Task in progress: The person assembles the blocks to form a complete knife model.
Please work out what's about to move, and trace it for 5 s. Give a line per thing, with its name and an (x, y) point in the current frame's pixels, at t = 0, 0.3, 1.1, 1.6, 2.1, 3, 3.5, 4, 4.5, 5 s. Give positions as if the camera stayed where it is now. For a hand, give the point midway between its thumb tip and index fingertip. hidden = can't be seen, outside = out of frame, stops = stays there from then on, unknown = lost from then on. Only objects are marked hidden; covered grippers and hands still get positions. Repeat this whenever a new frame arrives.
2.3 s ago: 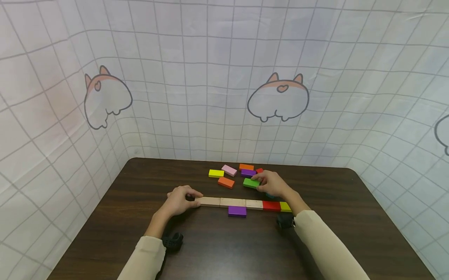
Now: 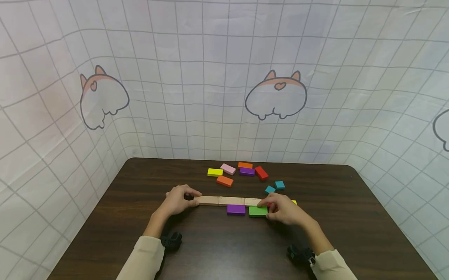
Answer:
red rectangular block: (261, 173) (261, 173) (261, 173) (261, 173) (261, 173) (261, 173) (261, 174) (262, 173) (264, 170) (269, 177)
right hand: (261, 208) (260, 208) (260, 209) (258, 208) (257, 208) (260, 175) (260, 171) (259, 171) (263, 168) (269, 176)

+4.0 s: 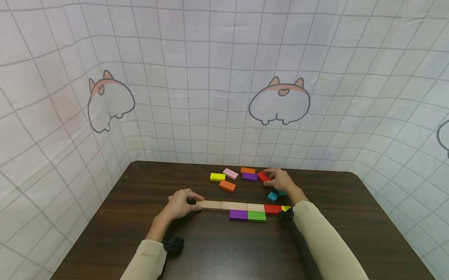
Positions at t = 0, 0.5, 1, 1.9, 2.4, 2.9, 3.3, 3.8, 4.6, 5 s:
red rectangular block: (265, 178) (267, 175) (273, 181) (285, 215) (282, 219) (280, 219) (277, 218) stops
right hand: (261, 176) (265, 173) (272, 181) (283, 213) (280, 216) (282, 216) (280, 215) (277, 215) (277, 215) (280, 205)

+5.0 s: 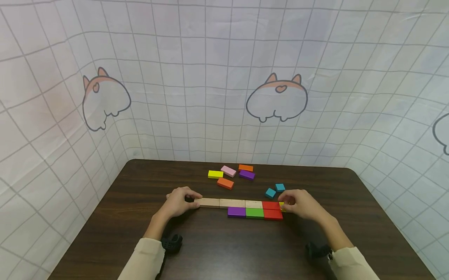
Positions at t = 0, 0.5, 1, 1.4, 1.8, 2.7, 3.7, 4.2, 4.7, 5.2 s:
small teal square block: (280, 187) (280, 187) (280, 188) (282, 187) (290, 191) (291, 214) (289, 217) stops
right hand: (277, 202) (279, 184) (278, 186) (281, 186) (288, 189) (288, 211) (288, 213) (286, 212) (285, 212) (273, 193)

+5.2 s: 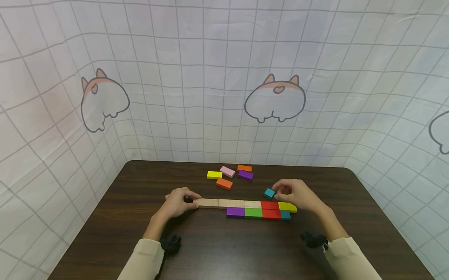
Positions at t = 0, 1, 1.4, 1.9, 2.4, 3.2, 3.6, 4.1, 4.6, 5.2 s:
orange rectangular block: (224, 184) (224, 184) (224, 184) (231, 187) (246, 193) (256, 222) (247, 224) (241, 225) (241, 224) (237, 221)
right hand: (272, 193) (228, 184) (226, 184) (232, 185) (248, 192) (257, 219) (249, 221) (244, 221) (243, 220) (240, 218)

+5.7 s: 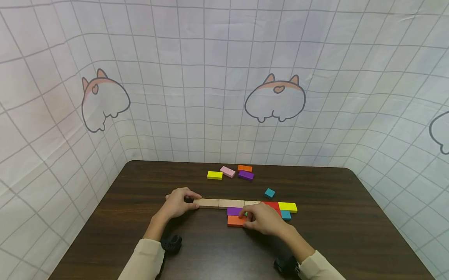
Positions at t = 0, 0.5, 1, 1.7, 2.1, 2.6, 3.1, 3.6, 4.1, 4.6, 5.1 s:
purple rectangular block: (246, 175) (246, 175) (246, 175) (246, 175) (246, 177) (248, 180) (255, 186) (263, 208) (263, 222) stops
right hand: (240, 218) (241, 210) (249, 178) (247, 175) (247, 177) (249, 180) (256, 186) (264, 207) (264, 219) stops

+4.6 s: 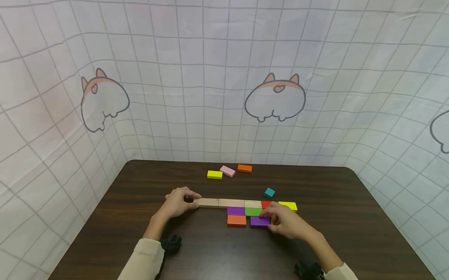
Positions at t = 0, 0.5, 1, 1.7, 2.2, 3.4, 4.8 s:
orange rectangular block: (245, 168) (245, 168) (245, 168) (245, 168) (245, 168) (245, 168) (248, 177)
right hand: (262, 219) (263, 219) (259, 219) (258, 219) (259, 207) (247, 169) (250, 176)

